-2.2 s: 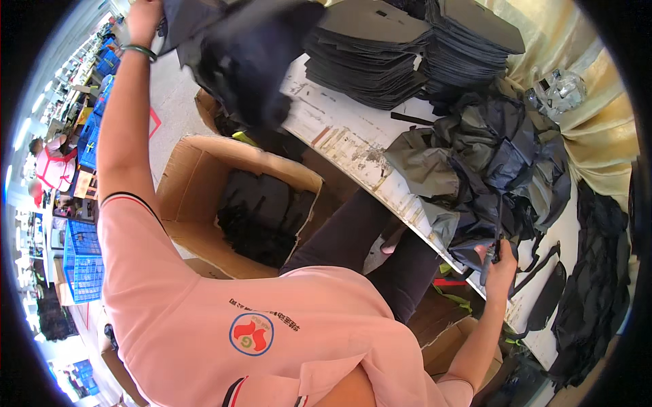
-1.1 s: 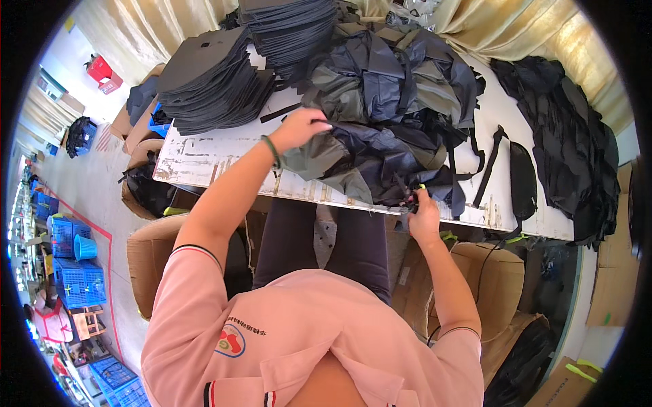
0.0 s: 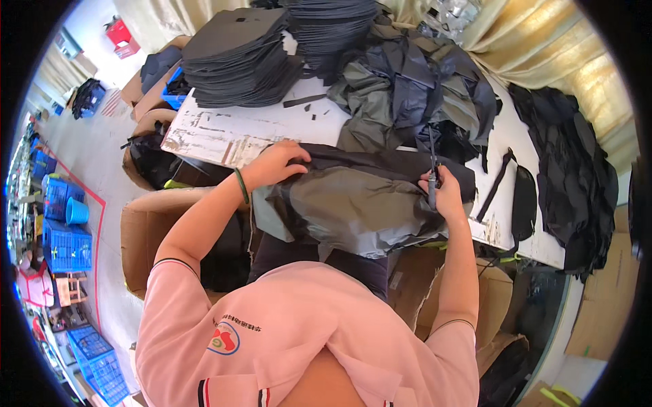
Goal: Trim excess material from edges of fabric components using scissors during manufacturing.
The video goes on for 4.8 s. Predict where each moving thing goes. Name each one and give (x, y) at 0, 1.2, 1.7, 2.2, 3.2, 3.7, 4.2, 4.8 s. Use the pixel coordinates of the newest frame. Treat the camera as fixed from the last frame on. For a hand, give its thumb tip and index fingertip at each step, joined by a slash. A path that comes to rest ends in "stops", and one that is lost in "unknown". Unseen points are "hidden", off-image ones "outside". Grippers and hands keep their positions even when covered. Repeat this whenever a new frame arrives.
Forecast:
scissors: (433, 173) (439, 192) (422, 194) (428, 197) (433, 202) (375, 195) (320, 167) (348, 193)
olive and black fabric bag shell: (362, 195) (360, 201) (355, 203) (357, 206) (355, 211) (332, 218) (323, 225) (330, 226)
left hand: (306, 170)/(308, 159) (295, 202)/(293, 191) (283, 220)/(283, 212) (286, 206)/(283, 205) (281, 215)/(278, 206) (283, 198)/(285, 193) (295, 202)/(295, 193) (297, 198)/(298, 191)
right hand: (423, 185)/(432, 177) (425, 203)/(433, 196) (413, 207)/(423, 199) (421, 208)/(427, 200) (426, 215)/(431, 207) (374, 204)/(371, 186) (313, 191)/(323, 173) (358, 220)/(372, 189)

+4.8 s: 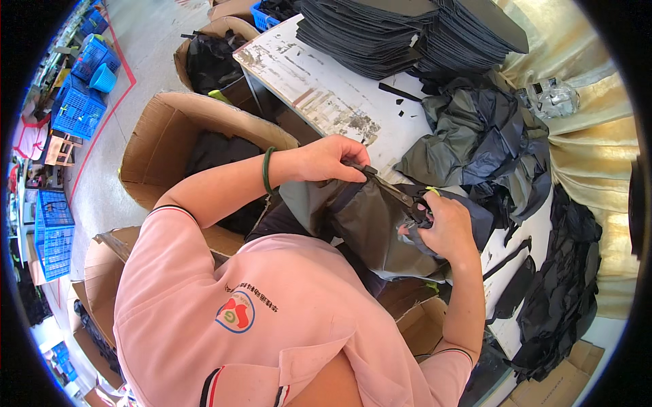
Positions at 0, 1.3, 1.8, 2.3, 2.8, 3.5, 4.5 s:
scissors: (407, 202) (430, 212) (441, 230) (449, 242) (431, 241) (422, 236) (460, 235)
olive and black fabric bag shell: (372, 222) (380, 223) (386, 217) (385, 231) (379, 229) (374, 233) (396, 214)
left hand: (361, 181)/(364, 175) (360, 185)/(363, 178) (339, 121)/(342, 115) (389, 226)/(396, 213) (384, 221)/(385, 210) (387, 226)/(389, 213) (422, 184)/(434, 182)
right hand: (403, 231)/(429, 211) (419, 224)/(439, 208) (425, 242)/(436, 236) (433, 250)/(443, 245) (424, 258)/(443, 249) (432, 259)/(446, 245) (460, 245)/(469, 227)

